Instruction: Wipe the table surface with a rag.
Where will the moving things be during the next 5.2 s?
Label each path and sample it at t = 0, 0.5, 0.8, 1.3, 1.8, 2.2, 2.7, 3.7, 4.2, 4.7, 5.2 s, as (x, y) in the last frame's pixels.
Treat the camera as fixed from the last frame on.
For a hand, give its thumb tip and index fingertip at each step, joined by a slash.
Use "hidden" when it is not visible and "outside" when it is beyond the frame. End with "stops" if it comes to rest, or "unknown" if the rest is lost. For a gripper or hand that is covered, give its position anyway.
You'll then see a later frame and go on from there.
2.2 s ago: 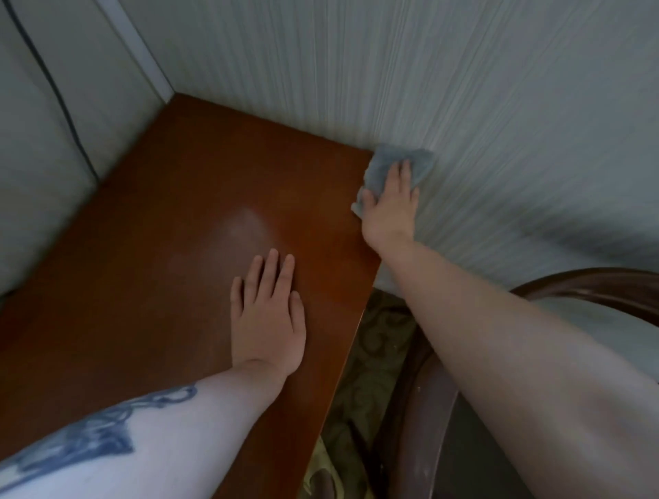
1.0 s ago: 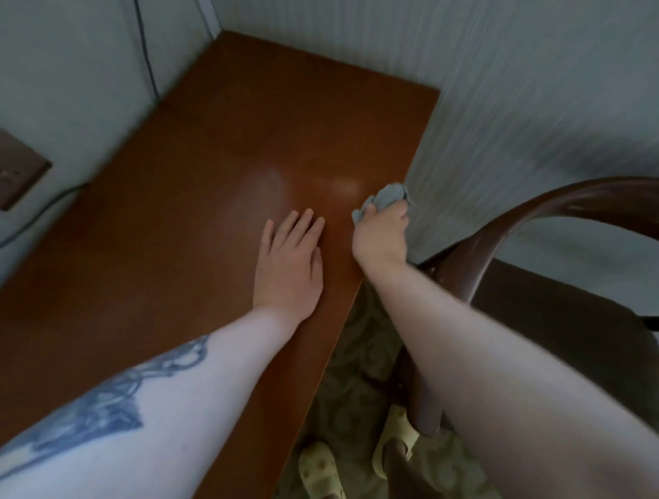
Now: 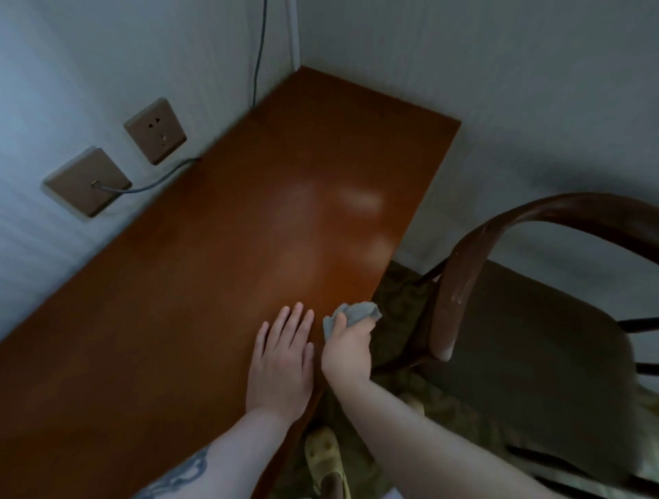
gray-blue rag: (351, 318) (325, 372) (337, 344) (304, 404) (281, 459) (311, 394) outside outside outside outside outside
left hand: (308, 339)/(308, 311) (298, 364)/(299, 338) (273, 395)/(282, 361) (247, 445)/(258, 404) (247, 444)/(259, 403) (246, 445)/(258, 403) outside outside outside outside outside
right hand: (345, 311)/(363, 313) (316, 366)/(331, 367) (332, 341)/(345, 346) (301, 397)/(314, 400) (272, 446)/(294, 442) (311, 374)/(332, 388) outside/(287, 476) outside outside outside outside

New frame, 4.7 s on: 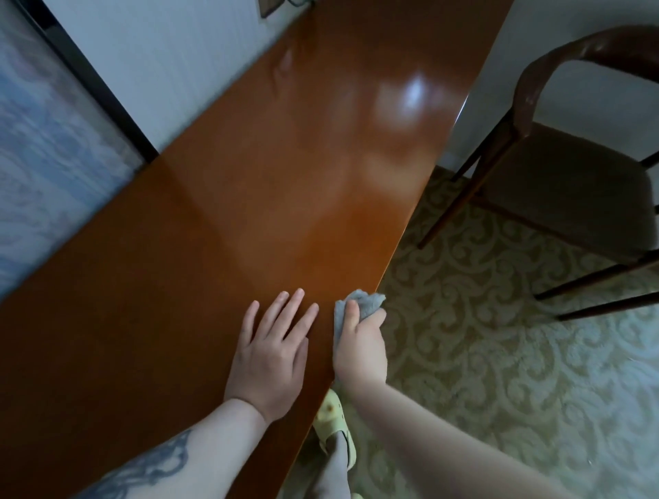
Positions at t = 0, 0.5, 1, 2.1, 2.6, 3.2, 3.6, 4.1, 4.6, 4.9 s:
gray-blue rag: (355, 310) (351, 326) (351, 325) outside outside outside outside outside outside outside
left hand: (302, 337)/(313, 307) (306, 334)/(312, 307) (304, 335)/(310, 306) outside outside outside outside outside outside outside
right hand: (350, 301)/(358, 311) (344, 323)/(352, 323) (351, 321)/(362, 325) (257, 488)/(286, 471) outside outside outside outside outside outside

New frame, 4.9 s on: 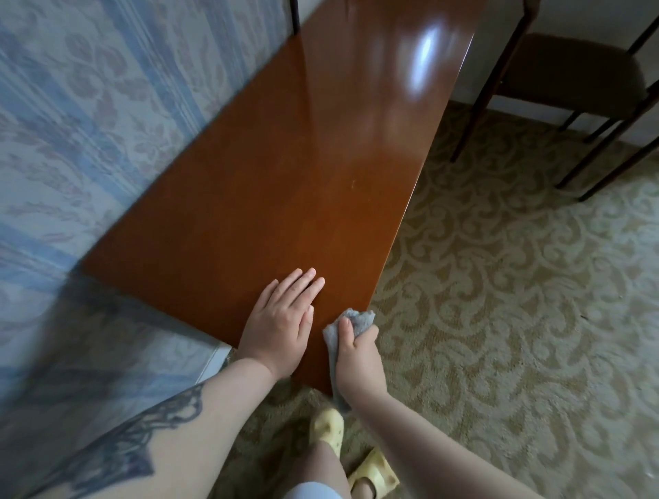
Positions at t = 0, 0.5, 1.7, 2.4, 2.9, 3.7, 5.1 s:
gray-blue rag: (346, 333) (350, 346) (305, 249) (287, 265) (256, 239) (243, 242) (179, 206)
left hand: (307, 303)/(319, 278) (309, 304)/(322, 280) (245, 274)/(236, 256) (253, 287)/(221, 269) (264, 296)/(227, 283) (282, 295)/(252, 308) (281, 295)/(249, 308)
right hand: (347, 314)/(352, 325) (349, 336)/(358, 338) (287, 284)/(274, 253) (301, 304)/(262, 288) (268, 274)/(231, 268) (276, 254)/(244, 270) (190, 227)/(164, 215)

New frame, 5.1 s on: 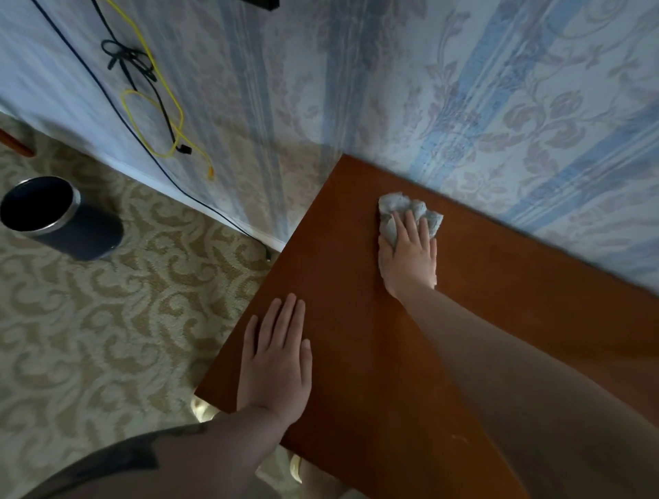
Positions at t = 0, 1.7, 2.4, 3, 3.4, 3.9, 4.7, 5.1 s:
gray-blue rag: (408, 223) (261, 281) (294, 222) (336, 159) (372, 260) (356, 351) (415, 405) (541, 484)
left hand: (304, 338)/(296, 303) (298, 338)/(296, 310) (262, 312)/(239, 290) (287, 281)/(271, 255) (316, 289)/(309, 260) (333, 322)/(349, 293) (351, 349)/(372, 325) (435, 425)/(453, 381)
right hand: (384, 236)/(398, 210) (250, 279)/(245, 281) (277, 239)/(283, 218) (322, 173)/(326, 154) (362, 292)/(365, 256) (334, 395)/(342, 348) (397, 443)/(413, 392) (500, 475)/(537, 454)

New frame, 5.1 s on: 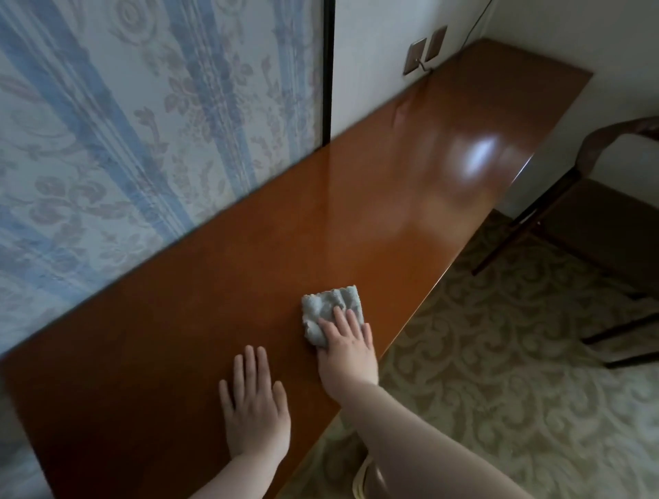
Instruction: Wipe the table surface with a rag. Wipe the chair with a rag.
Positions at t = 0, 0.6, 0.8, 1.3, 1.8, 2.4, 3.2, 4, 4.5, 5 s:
gray-blue rag: (333, 315) (398, 257) (355, 279) (371, 275) (415, 219) (469, 179) (482, 166) (555, 140) (600, 141) (588, 160)
left hand: (274, 377)/(254, 346) (351, 310)/(318, 293) (345, 315)/(316, 302) (347, 318)/(325, 304) (395, 247)/(378, 236) (421, 213)/(406, 202) (476, 180)/(456, 166) (550, 145)/(541, 131) (582, 142)/(570, 132) (574, 154)/(554, 152)
right hand: (321, 340)/(318, 307) (386, 278)/(381, 250) (363, 308)/(345, 282) (387, 303)/(364, 278) (421, 239)/(410, 214) (456, 193)/(458, 174) (481, 183)/(470, 166) (564, 152)/(544, 140) (597, 155)/(588, 136) (600, 171)/(578, 163)

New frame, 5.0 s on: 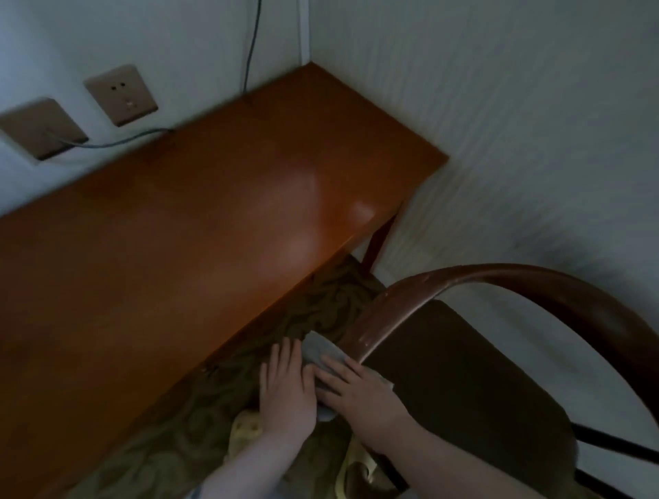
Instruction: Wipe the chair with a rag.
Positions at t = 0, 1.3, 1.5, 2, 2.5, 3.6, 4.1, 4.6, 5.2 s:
gray-blue rag: (329, 370) (351, 334) (351, 337) (348, 343) (349, 346) (354, 309) (352, 319) (358, 316) (345, 330)
left hand: (304, 357)/(293, 332) (326, 344)/(311, 331) (324, 340)/(309, 329) (317, 351)/(333, 355) (306, 354)/(321, 370) (341, 330)/(339, 349) (336, 330)/(339, 351) (342, 333)/(338, 350) (331, 340)/(345, 343)
right hand: (335, 406)/(303, 379) (371, 358)/(337, 329) (357, 366)/(331, 330) (354, 370)/(326, 337) (376, 377)/(341, 351) (348, 331)/(341, 308) (359, 349)/(347, 317) (359, 345)/(345, 318) (349, 365)/(336, 329)

